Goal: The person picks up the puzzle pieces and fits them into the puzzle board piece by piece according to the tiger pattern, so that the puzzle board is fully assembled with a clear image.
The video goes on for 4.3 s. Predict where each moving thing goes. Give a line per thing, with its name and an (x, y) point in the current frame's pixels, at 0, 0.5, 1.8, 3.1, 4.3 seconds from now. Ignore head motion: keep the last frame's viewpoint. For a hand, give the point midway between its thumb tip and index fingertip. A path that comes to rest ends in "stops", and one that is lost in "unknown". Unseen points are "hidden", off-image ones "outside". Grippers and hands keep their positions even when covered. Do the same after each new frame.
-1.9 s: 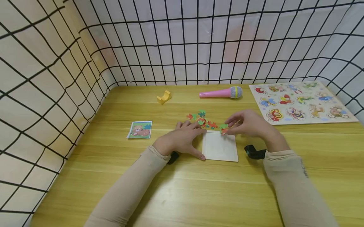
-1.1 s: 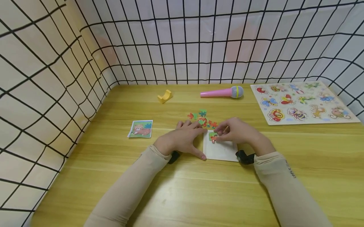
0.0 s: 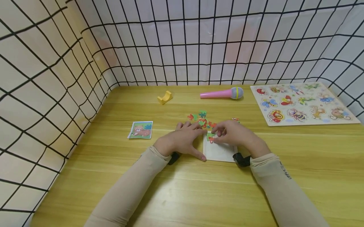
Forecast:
green and orange edge puzzle piece: hidden hidden (239, 128) (240, 126) (239, 120)
right hand: (215, 138) (215, 138) (243, 125) (242, 128) (237, 121)

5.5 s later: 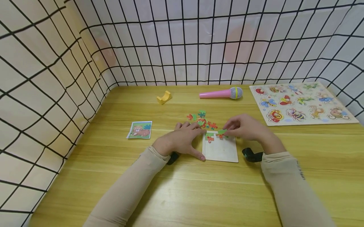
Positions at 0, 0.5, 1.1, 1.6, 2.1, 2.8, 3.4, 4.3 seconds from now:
green and orange edge puzzle piece: (222, 134) (218, 136) (216, 136) (216, 137) (216, 137) (216, 137) stops
right hand: (226, 133) (223, 134) (222, 136) (221, 137) (220, 137) (220, 137) (220, 137) (219, 140)

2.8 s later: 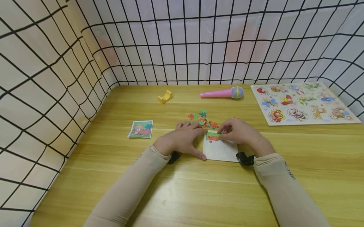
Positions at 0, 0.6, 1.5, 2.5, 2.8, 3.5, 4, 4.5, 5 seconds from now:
left hand: (210, 144) (210, 144) (210, 144) (210, 144) (210, 144) (210, 144) (210, 144) (205, 133) (194, 127)
right hand: (221, 137) (221, 137) (220, 140) (222, 136) (222, 135) (239, 123) (234, 125) (230, 133) (233, 140)

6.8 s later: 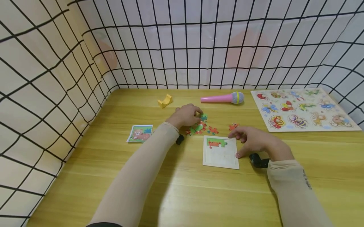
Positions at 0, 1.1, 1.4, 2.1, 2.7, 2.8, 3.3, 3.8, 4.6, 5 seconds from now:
green corner puzzle piece with teal leaves: (204, 118) (210, 119) (219, 124) (228, 144) stops
left hand: (204, 117) (211, 119) (220, 126) (228, 143) (229, 143) (229, 143) (230, 144) (231, 144) (231, 146) (219, 137)

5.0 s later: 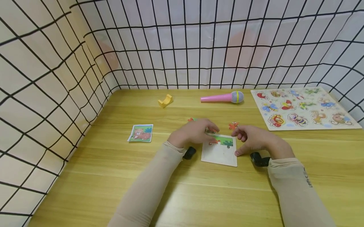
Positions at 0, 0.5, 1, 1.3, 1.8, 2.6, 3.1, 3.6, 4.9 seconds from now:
tiger face puzzle piece: (203, 124) (203, 124) (203, 124) (202, 124) (203, 125) (206, 128) (206, 128) hidden (213, 133)
left hand: (219, 136) (205, 127) (208, 124) (208, 126) (209, 127) (210, 116) (212, 119) (213, 122) (215, 133)

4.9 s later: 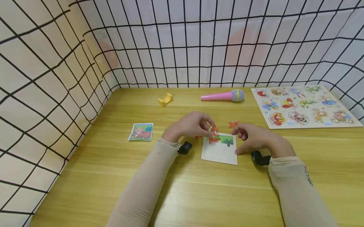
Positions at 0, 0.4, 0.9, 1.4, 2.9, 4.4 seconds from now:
tiger face puzzle piece: (213, 132) (213, 141) (212, 144) (212, 144) (212, 146) (213, 147)
left hand: (215, 132) (211, 141) (214, 146) (216, 146) (214, 147) (210, 141)

